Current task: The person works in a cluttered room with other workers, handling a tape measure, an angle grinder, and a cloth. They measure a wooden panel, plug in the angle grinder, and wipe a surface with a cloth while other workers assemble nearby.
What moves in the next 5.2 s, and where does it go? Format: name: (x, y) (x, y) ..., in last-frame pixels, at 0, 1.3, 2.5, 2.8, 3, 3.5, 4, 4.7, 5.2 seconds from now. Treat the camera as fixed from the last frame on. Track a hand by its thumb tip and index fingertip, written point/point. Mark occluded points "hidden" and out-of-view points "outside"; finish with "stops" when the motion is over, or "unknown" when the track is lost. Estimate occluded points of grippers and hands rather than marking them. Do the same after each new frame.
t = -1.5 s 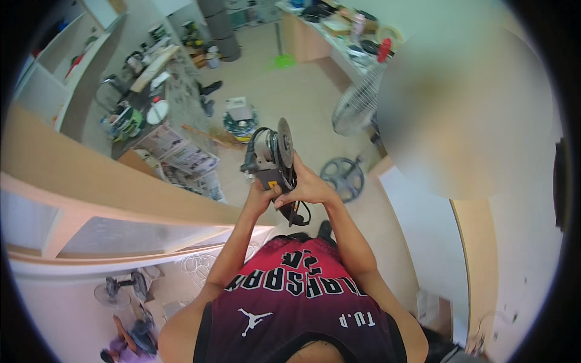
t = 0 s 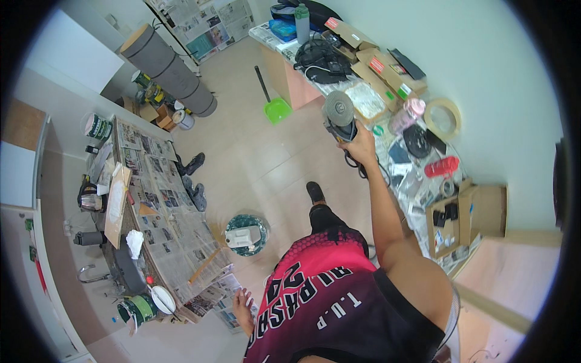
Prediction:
angle grinder: (340, 118) (112, 123) (111, 138) (97, 140) (95, 162) hidden hidden hidden hidden
white cloth: (134, 243) (134, 243) (176, 251) (243, 255) (283, 253) (272, 271) (297, 327) outside (302, 358)
left hand: (241, 293)/(240, 289) (224, 244)/(227, 245) (210, 261)/(212, 266) (262, 255)/(270, 262) (294, 251)/(301, 259) (273, 270)/(279, 279) (321, 310)/(325, 319) (361, 253)/(358, 248) (380, 303)/(378, 298)
right hand: (340, 145)/(351, 124) (124, 126)/(121, 116) (102, 153)/(98, 148) (91, 146)/(86, 138) (88, 151)/(87, 149) (240, 267)/(242, 284) (282, 324)/(283, 330) outside (300, 356)/(295, 354)

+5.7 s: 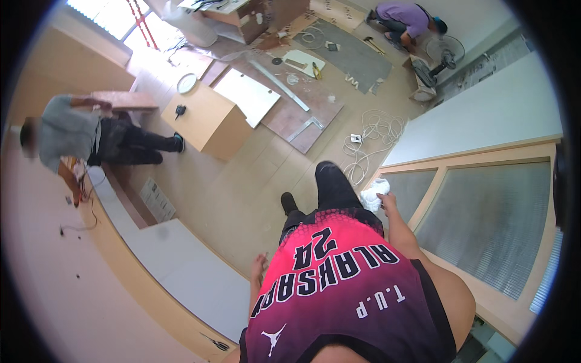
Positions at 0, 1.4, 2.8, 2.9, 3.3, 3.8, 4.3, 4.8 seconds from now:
white cloth: (374, 194) (380, 48) (256, 47) stops
white paper cup: hidden (270, 12) (263, 32) (263, 33) (263, 17) outside hidden hidden
left hand: (267, 255)/(268, 254) (339, 65)/(330, 70) (297, 49)/(294, 51) (291, 52)/(287, 54) (278, 55)/(274, 56) (274, 56)/(271, 57) (280, 65)/(277, 68) (279, 57)/(275, 58)
right hand: (377, 194)/(381, 191) (385, 51)/(386, 51) (267, 37)/(259, 34) (267, 40)/(260, 36) (264, 31)/(256, 23) (248, 3)/outside outside (253, 47)/(247, 48)

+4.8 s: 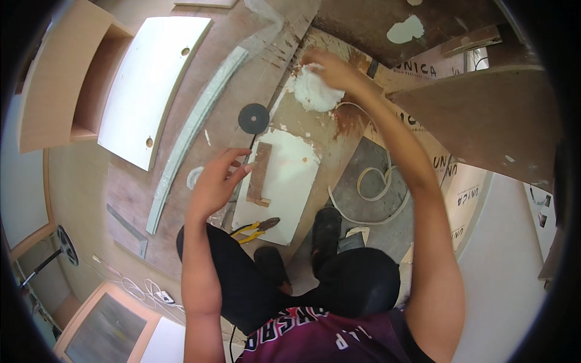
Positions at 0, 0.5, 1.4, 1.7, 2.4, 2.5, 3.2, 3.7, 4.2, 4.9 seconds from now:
white cloth: (317, 90) (313, 79) (272, 69) (282, 37) (304, 92) (305, 92) (319, 55) (355, 129) (347, 102) (368, 76)
coiled edge banding strip: (373, 182) (373, 182) (373, 182) (373, 182) (373, 182) (373, 182) (373, 182) (373, 182) (373, 182) (350, 129)
left hand: (249, 169)/(250, 155) (234, 168)/(228, 144) (240, 136)/(220, 105) (236, 137)/(216, 106) stops
right hand: (307, 70)/(303, 56) (302, 81)/(296, 68) (262, 80)/(253, 69) (272, 43)/(262, 34) (299, 105)/(287, 92) (300, 103)/(289, 88) (340, 58)/(324, 44) (364, 141)/(359, 123) (351, 111)/(343, 97) (374, 74)/(375, 70)

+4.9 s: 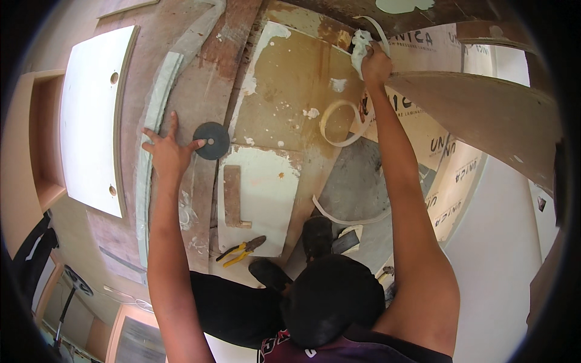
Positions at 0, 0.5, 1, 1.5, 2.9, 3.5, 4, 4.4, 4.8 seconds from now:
white cloth: (363, 51) (330, 32) (251, 1) (242, 22) (282, 12) (367, 44) (307, 18) outside (253, 26)
coiled edge banding strip: (343, 123) (345, 118) (326, 94) (325, 93) (292, 82) stops
left hand: (203, 144)/(175, 113) (204, 145)/(176, 112) (206, 146)/(177, 114) (207, 145)/(179, 112) (215, 143)/(188, 108) (207, 144)/(180, 111) (210, 143)/(183, 109) (198, 125)/(167, 97) (200, 60)/(187, 61)
right hand: (372, 50)/(373, 44) (341, 29)/(348, 28) outside (289, 23)/(288, 4) (305, 17)/(310, 8) (377, 54)/(379, 50) (324, 30)/(321, 22) outside outside

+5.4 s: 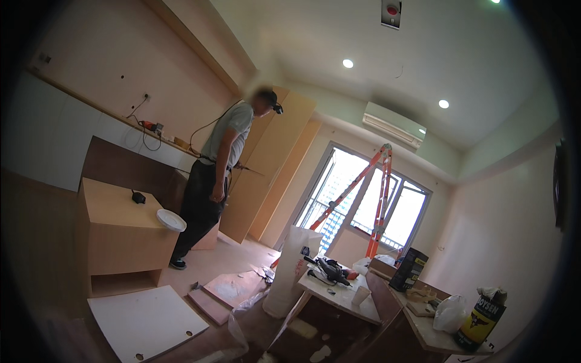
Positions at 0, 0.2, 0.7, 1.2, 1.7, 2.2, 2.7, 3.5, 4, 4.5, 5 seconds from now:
white cloth: (272, 355) (272, 355) (272, 355) (272, 355) (266, 354) (258, 362) (263, 359) outside outside outside outside
left hand: (215, 362)/(206, 357) outside/(203, 359) outside outside outside outside stops
right hand: (266, 351)/(266, 346) (263, 355)/(264, 350) outside outside outside/(265, 361) outside outside outside outside outside outside

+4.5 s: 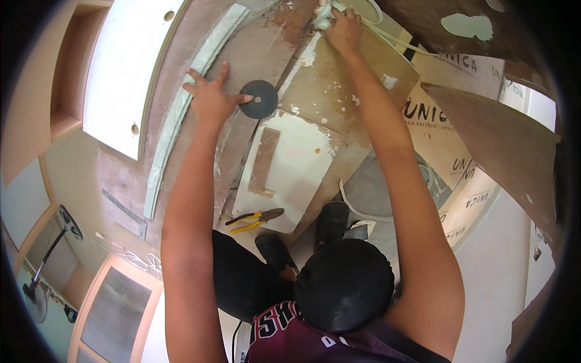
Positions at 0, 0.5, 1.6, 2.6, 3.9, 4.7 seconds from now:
white cloth: (326, 15) (305, 65) (377, 35) (377, 35) (377, 35) hidden
left hand: (248, 100)/(226, 63) (252, 101)/(231, 64) (235, 97)/(232, 65) (253, 172)/(252, 152) outside/(207, 359) unknown
right hand: (331, 23)/(330, 11) (319, 67)/(307, 54) (375, 152)/(388, 129) (341, 185)/(341, 158) unknown

